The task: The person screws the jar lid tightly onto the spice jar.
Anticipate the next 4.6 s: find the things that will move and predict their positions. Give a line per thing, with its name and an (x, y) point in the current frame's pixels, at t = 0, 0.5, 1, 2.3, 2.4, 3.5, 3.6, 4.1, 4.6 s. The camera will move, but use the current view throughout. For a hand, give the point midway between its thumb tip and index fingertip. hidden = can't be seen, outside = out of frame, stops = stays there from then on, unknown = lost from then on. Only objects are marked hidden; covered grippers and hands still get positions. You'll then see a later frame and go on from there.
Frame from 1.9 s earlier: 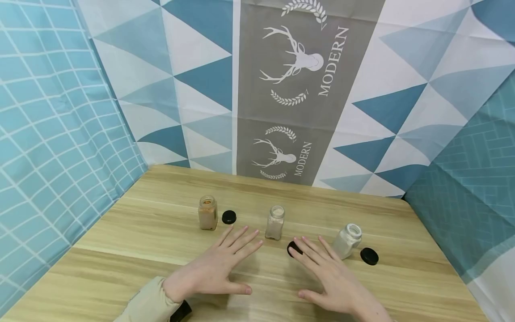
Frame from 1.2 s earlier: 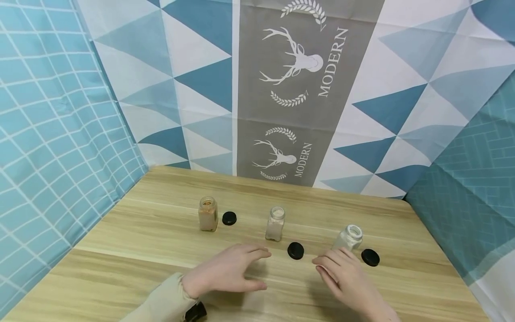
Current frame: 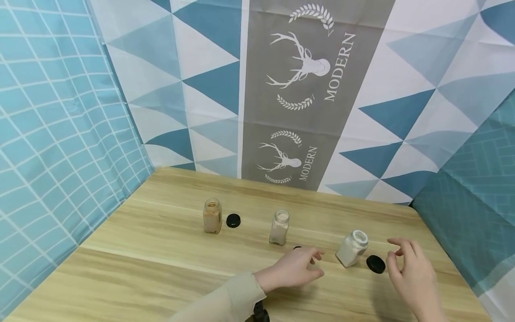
black jar lid: (376, 264) (376, 264) (376, 264) (375, 263) (375, 263) (372, 263) (374, 262) (376, 246) (370, 232)
left hand: (321, 265) (327, 256) (332, 253) (344, 243) (344, 244) (345, 248) stops
right hand: (389, 250) (382, 254) (378, 264) (373, 262) (373, 264) (371, 267) (372, 266) (375, 248) (372, 234)

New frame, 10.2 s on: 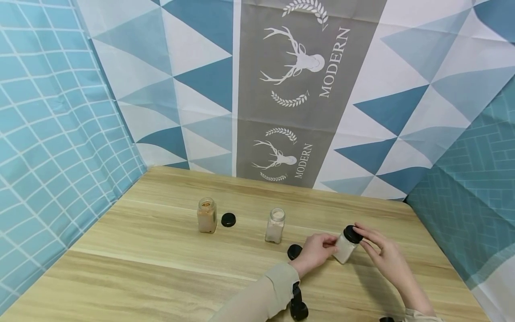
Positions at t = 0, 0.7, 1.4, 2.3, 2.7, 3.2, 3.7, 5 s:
left hand: (337, 247) (337, 248) (339, 250) (339, 250) (338, 249) (334, 246) (322, 245) (285, 243)
right hand: (355, 237) (353, 237) (358, 241) (357, 242) (357, 242) (356, 238) (345, 235) (297, 249)

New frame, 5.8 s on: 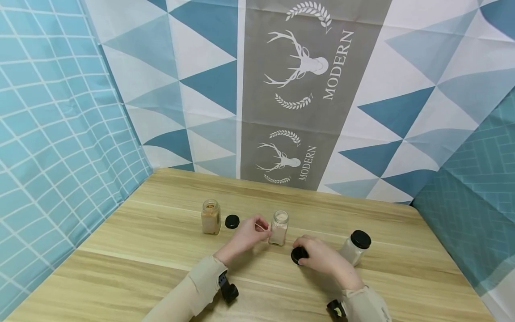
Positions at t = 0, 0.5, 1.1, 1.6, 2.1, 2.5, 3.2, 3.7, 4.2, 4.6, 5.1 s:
black jar lid: (299, 255) (299, 253) (302, 227) (290, 214) (281, 215) stops
right hand: (292, 257) (292, 257) (297, 228) (287, 216) (277, 219) (277, 221) (279, 220) (281, 219) stops

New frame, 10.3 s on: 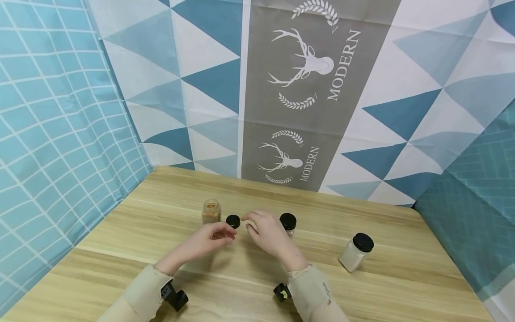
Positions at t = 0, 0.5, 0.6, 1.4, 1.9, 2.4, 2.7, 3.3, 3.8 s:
black jar lid: (233, 221) (232, 222) (232, 222) (232, 222) (233, 224) (234, 211) (229, 201) (213, 202) (211, 204)
left hand: (229, 240) (213, 235) (210, 235) (197, 217) stops
right hand: (239, 224) (227, 223) (226, 223) (224, 222) (226, 226) (226, 210) (222, 200) (206, 204) (206, 205)

